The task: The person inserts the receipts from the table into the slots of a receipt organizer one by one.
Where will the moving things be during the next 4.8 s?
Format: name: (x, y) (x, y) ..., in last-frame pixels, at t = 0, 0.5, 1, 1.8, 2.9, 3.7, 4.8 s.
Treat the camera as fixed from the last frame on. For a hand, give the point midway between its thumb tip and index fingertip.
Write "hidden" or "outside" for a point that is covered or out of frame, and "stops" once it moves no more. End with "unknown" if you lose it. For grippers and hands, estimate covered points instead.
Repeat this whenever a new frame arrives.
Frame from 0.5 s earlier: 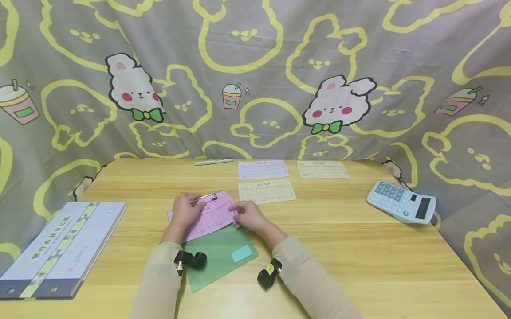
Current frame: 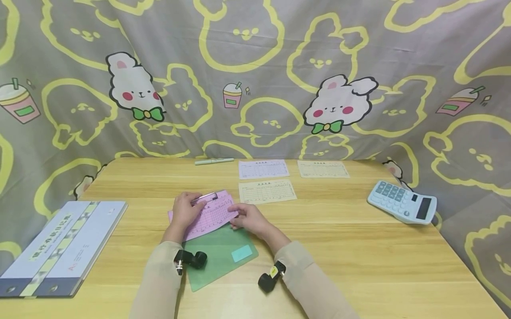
right hand: (229, 218) (230, 217) (228, 217) (228, 216) (226, 212) (226, 212) (260, 196)

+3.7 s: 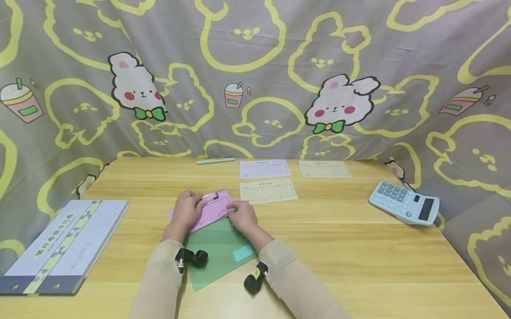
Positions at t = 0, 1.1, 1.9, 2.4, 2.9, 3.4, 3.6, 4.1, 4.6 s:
right hand: (227, 211) (261, 195) (293, 184) (288, 186) stops

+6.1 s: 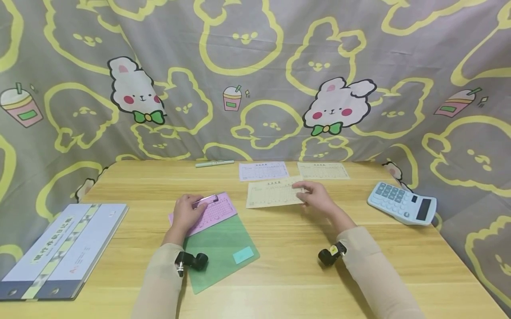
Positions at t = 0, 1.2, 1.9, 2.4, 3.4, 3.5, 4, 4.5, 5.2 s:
pale yellow receipt: (275, 192) (232, 215) (224, 217) (216, 220) (216, 221) (215, 220) (212, 221) stops
right hand: (295, 192) (258, 215) (250, 214) (241, 212) (239, 213) (237, 213) (232, 217) stops

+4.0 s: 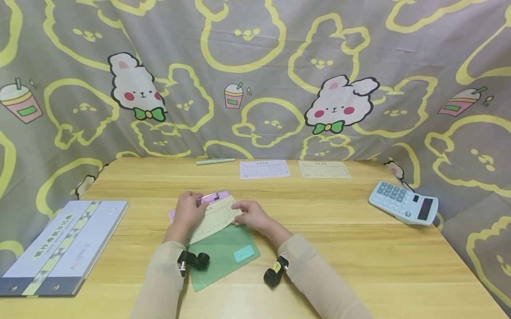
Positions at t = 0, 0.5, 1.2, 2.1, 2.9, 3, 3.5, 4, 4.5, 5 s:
right hand: (233, 215) (231, 214) (234, 215) (230, 213) (228, 210) (228, 210) (228, 209) (237, 202) (292, 178) (328, 169)

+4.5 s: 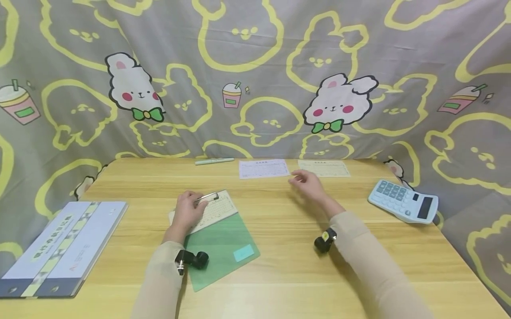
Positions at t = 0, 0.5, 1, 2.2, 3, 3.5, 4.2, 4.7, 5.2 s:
pale yellow receipt: (325, 168) (325, 168) (322, 169) (319, 177) (316, 184) (314, 187) (314, 189) (312, 195) (307, 196)
right hand: (291, 178) (327, 168) (336, 169) (335, 180) (335, 182) (333, 186) (333, 188) (335, 192) (329, 198)

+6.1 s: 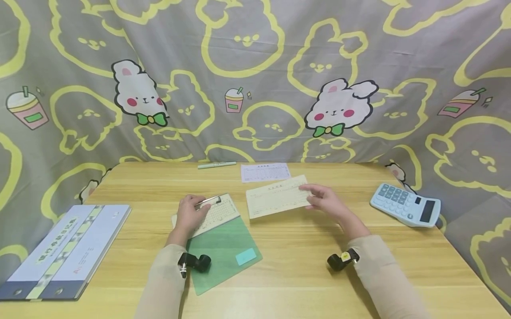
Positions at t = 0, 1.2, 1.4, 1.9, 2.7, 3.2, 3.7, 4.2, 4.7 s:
pale yellow receipt: (279, 197) (234, 217) (227, 220) (218, 223) (215, 222) (215, 222) (216, 221) (215, 221) (214, 217)
right hand: (304, 195) (257, 213) (251, 215) (240, 218) (236, 219) stops

